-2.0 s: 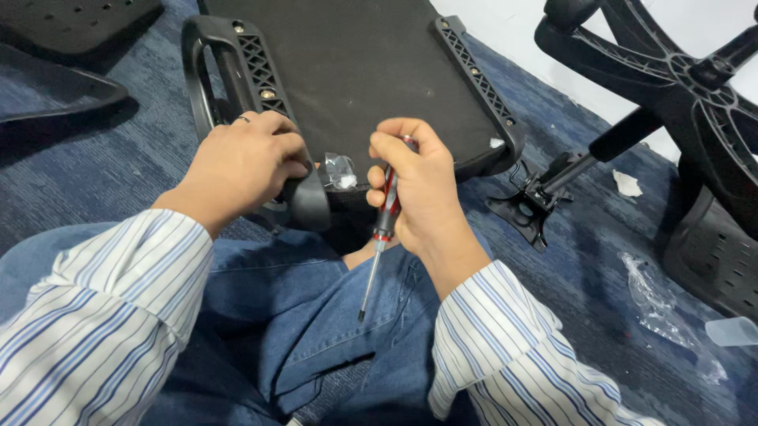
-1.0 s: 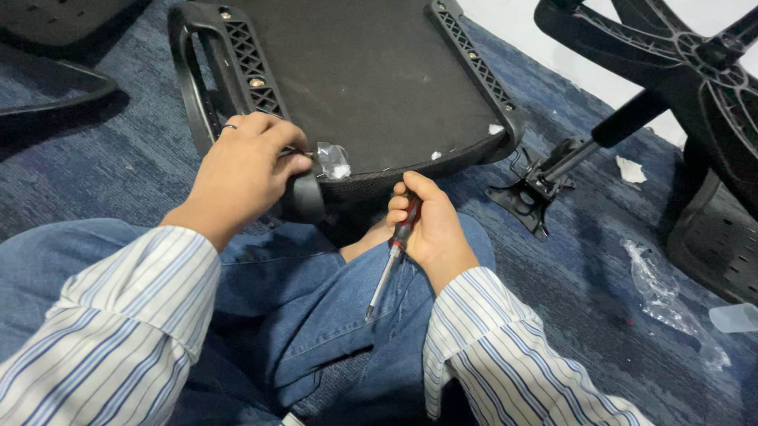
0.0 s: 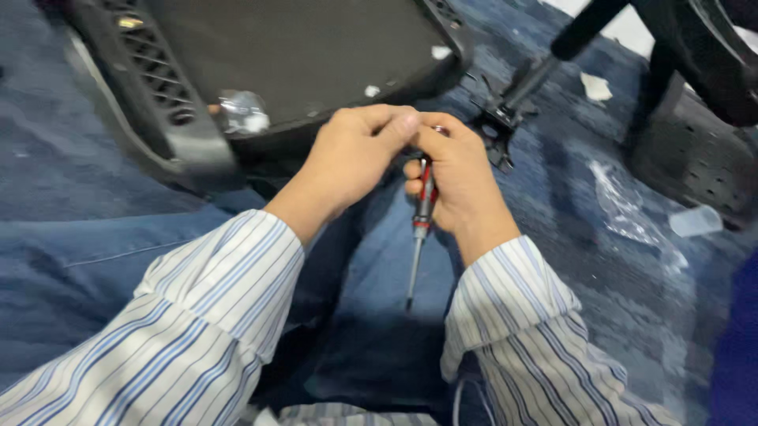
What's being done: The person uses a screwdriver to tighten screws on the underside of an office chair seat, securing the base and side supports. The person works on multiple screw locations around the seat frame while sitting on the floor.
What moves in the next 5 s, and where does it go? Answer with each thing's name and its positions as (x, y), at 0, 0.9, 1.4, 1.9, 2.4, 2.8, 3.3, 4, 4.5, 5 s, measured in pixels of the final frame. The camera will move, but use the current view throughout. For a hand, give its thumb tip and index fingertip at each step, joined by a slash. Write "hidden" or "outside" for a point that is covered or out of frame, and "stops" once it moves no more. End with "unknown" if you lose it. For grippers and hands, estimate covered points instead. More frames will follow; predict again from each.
red and black screwdriver: (422, 221) (449, 171) (307, 76) (231, 31) (205, 50) (224, 73) (201, 64) (230, 113) (229, 140) (199, 103)
black chair seat with armrests: (272, 53) (281, 86) (276, 70) (271, 82) (252, 92) (267, 106) (290, 84) (301, 57) (298, 65) (284, 39)
left hand: (407, 119)/(403, 114) (174, 62)/(130, 59) (209, 116)/(157, 99) (238, 153)/(161, 120) (245, 169)/(159, 139) (252, 182)/(166, 151) (254, 184)/(168, 147) (263, 178)/(179, 131) (266, 208)/(191, 163) (235, 130)/(177, 107)
right hand: (411, 129)/(409, 128) (497, 153)/(481, 152) (368, 34)/(370, 30) outside (194, 5)/(223, 2) (227, 29)/(252, 23) (169, 70)/(200, 46) (229, 117)/(261, 100) (225, 150)/(252, 134) (206, 126)/(232, 117)

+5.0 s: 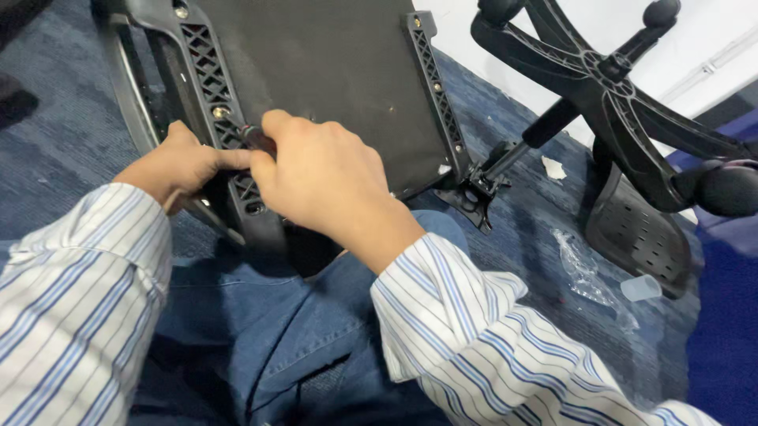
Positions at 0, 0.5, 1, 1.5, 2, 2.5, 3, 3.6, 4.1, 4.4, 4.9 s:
red and black screwdriver: (253, 138) (294, 186) (289, 202) (294, 228) (291, 227) (287, 222) (284, 222) (295, 228) (296, 226) (290, 221) (294, 230)
black chair seat with armrests: (314, 89) (332, 118) (337, 121) (339, 128) (337, 131) (342, 130) (336, 129) (343, 131) stops
left hand: (257, 159)/(202, 131) (268, 201)/(218, 143) (272, 211)/(215, 143) (276, 225)/(211, 160) (262, 202)/(212, 154) (267, 202)/(217, 154) (263, 203)/(215, 156) (268, 204)/(225, 160) stops
right hand: (258, 158)/(275, 152) (296, 196)/(312, 194) (289, 222)/(310, 219) (294, 246)/(310, 231) (295, 248)/(302, 229) (284, 238)/(287, 216) (300, 252)/(300, 233) (297, 248)/(292, 246) (319, 210)/(299, 230) (293, 239)/(285, 234) (308, 214)/(289, 224)

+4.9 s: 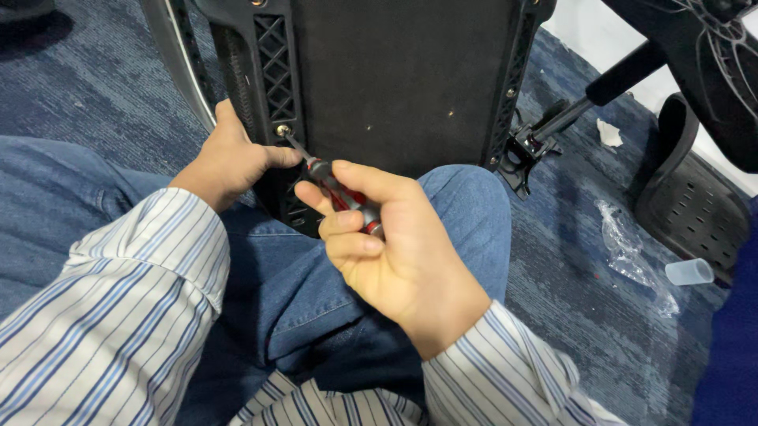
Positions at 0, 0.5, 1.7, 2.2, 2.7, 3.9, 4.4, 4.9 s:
red and black screwdriver: (328, 181) (311, 182) (312, 153) (317, 152) (311, 140) (327, 143) (328, 139) (315, 147)
right hand: (344, 164)/(323, 175) (308, 203)/(306, 178) (311, 164)/(332, 134) (324, 178)/(335, 139) (339, 168)/(336, 134) (327, 153)/(343, 116) (330, 147)/(345, 106) (328, 171)/(315, 141)

